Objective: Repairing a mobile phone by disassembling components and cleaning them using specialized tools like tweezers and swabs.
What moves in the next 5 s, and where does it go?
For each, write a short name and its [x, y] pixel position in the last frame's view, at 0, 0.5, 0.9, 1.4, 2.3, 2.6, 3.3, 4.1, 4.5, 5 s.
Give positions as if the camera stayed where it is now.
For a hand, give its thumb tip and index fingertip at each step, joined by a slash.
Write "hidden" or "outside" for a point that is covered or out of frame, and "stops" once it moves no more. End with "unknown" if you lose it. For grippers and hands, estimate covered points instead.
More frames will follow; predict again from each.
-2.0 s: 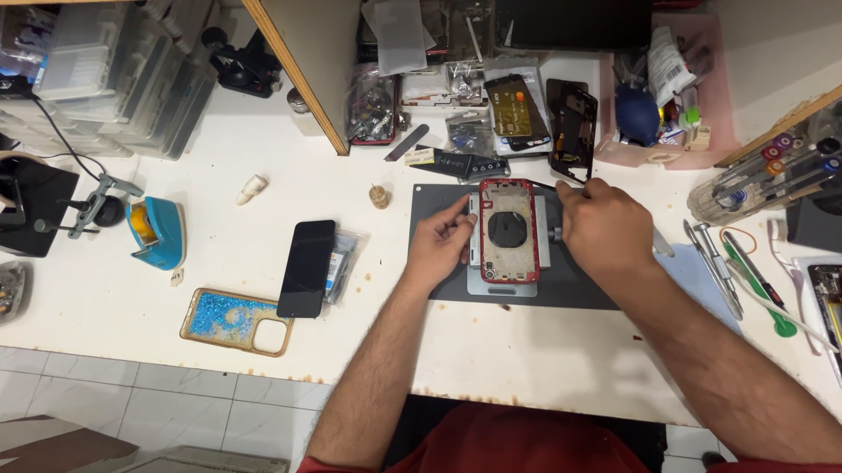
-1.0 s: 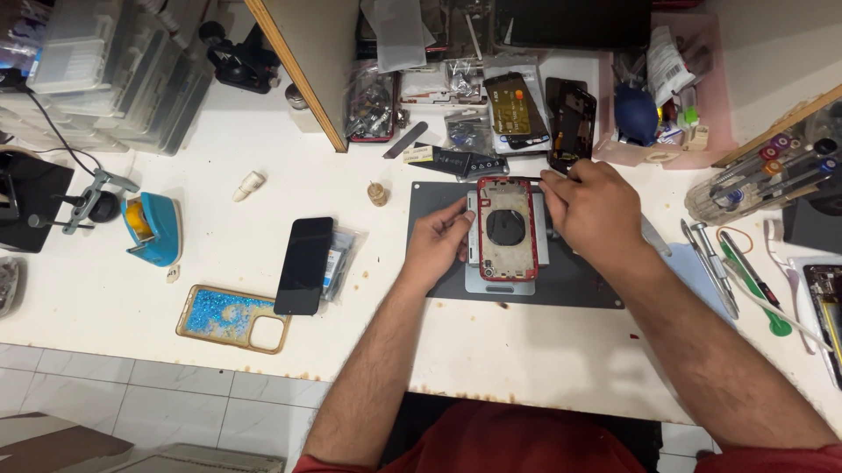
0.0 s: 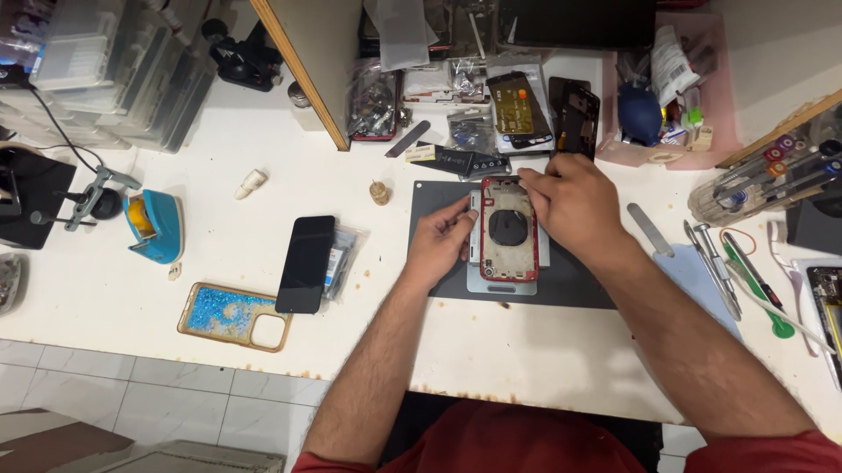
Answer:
black tweezers: [524, 180] [519, 187] [519, 202] [516, 203] [517, 261] [519, 282] [524, 290] [522, 289] stops
right hand: [530, 182]/[525, 178] [528, 193]/[519, 188] [528, 205]/[521, 202] [525, 211]/[515, 202] [529, 277]/[514, 255] [532, 300]/[518, 280] [542, 307]/[525, 292] [536, 306]/[521, 291] [534, 304]/[521, 288] [532, 296]/[521, 281]

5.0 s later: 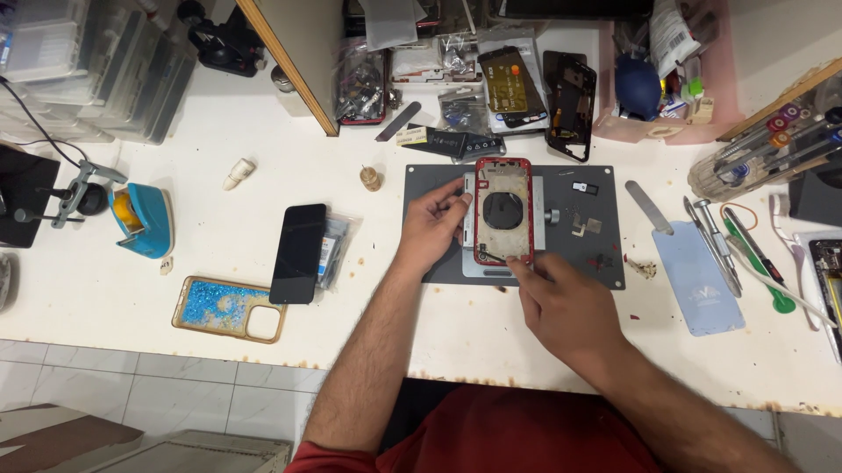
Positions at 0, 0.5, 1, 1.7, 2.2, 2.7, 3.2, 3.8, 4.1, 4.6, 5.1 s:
black tweezers: [517, 267] [519, 274] [518, 271] [519, 271] [523, 271] [528, 252] [533, 244] [579, 224] [588, 206] [592, 189] [576, 207]
left hand: [466, 200]/[464, 184] [467, 201]/[463, 184] [468, 201]/[464, 185] [467, 201]/[463, 184] [468, 201]/[464, 185] [469, 198]/[458, 180] [496, 228]/[500, 211] [425, 209]/[427, 206] [403, 230]/[401, 219] [443, 211]/[441, 205] [474, 215]/[474, 204]
right hand: [527, 280]/[515, 265] [531, 286]/[517, 273] [526, 279]/[518, 266] [526, 279]/[514, 269] [524, 274]/[514, 263] [530, 258]/[523, 243] [539, 250]/[530, 238] [588, 232]/[580, 218] [594, 221]/[584, 207] [603, 213]/[599, 193] [568, 204]/[566, 193]

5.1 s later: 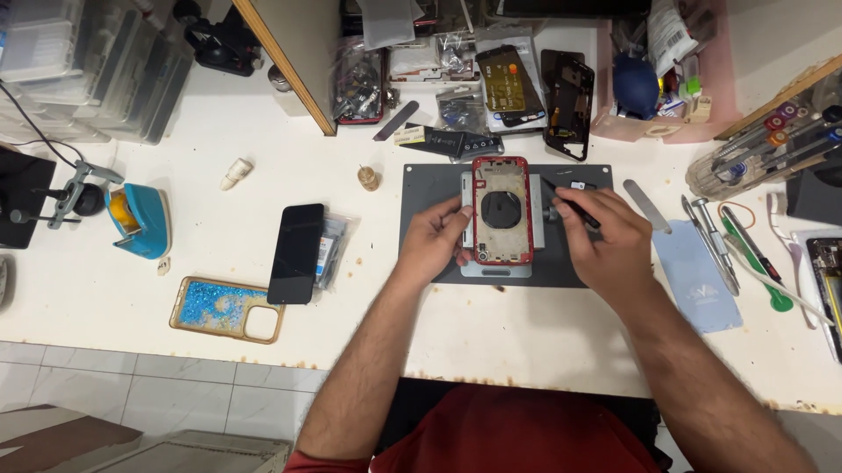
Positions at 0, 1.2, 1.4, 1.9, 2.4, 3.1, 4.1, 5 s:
black tweezers: [570, 204] [541, 205] [543, 193] [548, 175] [546, 156] [561, 159] [538, 196] [682, 244]
right hand: [562, 201]/[560, 190] [530, 198]/[525, 185] [538, 192]/[530, 179] [539, 174]/[531, 163] [539, 158]/[528, 152] [556, 162]/[547, 154] [536, 199]/[531, 188] [693, 264]/[689, 249]

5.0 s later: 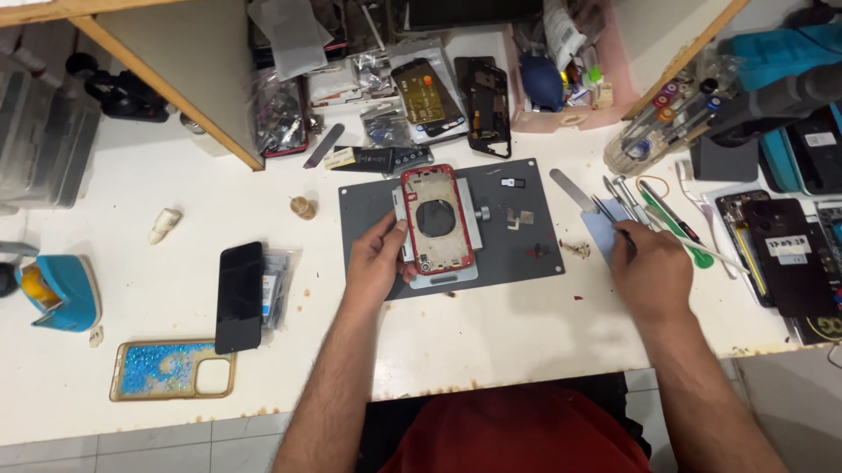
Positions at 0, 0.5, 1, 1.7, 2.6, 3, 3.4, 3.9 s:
white cleaning brush: [699, 247] [680, 238] [669, 231] [482, 186] [458, 168] [445, 169] [472, 164] [475, 166]
right hand: [624, 238]/[618, 224] [682, 240]/[678, 236] [680, 234]/[677, 230] [476, 184]/[470, 176] [453, 171]/[441, 164] [436, 172]/[427, 164] [466, 165]/[455, 156] [469, 168]/[455, 160]

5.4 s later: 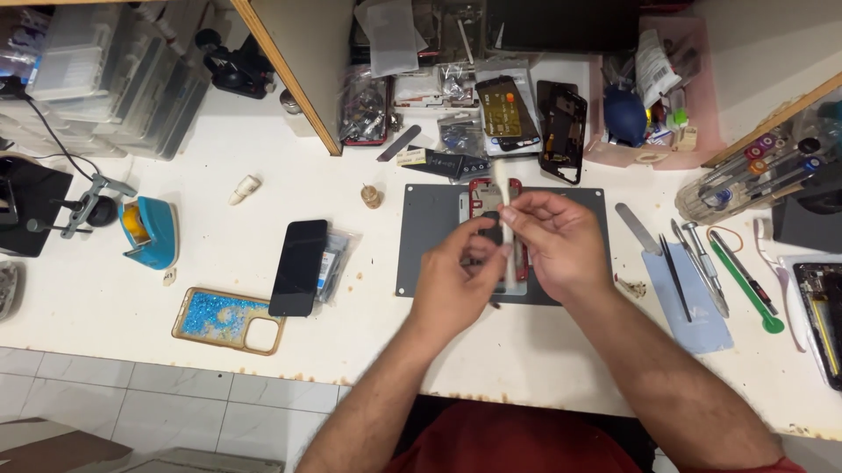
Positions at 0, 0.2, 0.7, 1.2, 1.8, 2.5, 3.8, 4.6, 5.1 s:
white cleaning brush: [507, 225] [494, 224] [430, 224] [430, 226] [425, 216] [434, 216] [434, 254] [438, 204] [431, 209]
left hand: [506, 253]/[494, 225] [496, 249]/[496, 225] [432, 221]/[426, 255] [437, 222]/[426, 248] [432, 218]/[422, 241] [445, 216]/[445, 226] [438, 248]/[443, 262] [447, 204]/[447, 210] [443, 210]/[446, 217]
right hand: [504, 212]/[513, 198] [490, 220]/[507, 216] [531, 240]/[534, 224] stops

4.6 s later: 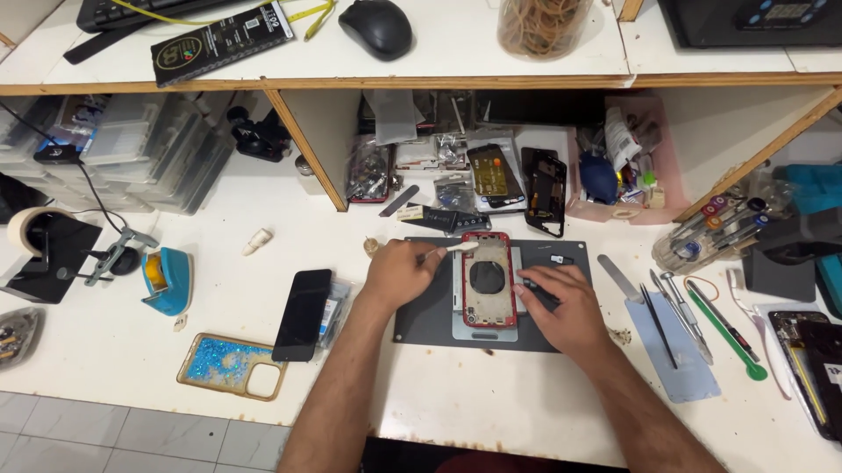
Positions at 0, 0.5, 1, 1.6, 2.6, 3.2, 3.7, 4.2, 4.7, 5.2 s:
white cleaning brush: [432, 254] [425, 258] [424, 271] [422, 277] [420, 313] [422, 317] [431, 327] [432, 326] [443, 330] [441, 332]
left hand: [439, 254]/[440, 259] [435, 259]/[439, 265] [434, 272]/[438, 278] [426, 275]/[431, 284] [424, 308]/[429, 317] [427, 318]/[431, 331] [438, 324]/[440, 340] [440, 324]/[441, 338] [451, 328]/[447, 346] [450, 330]/[440, 351]

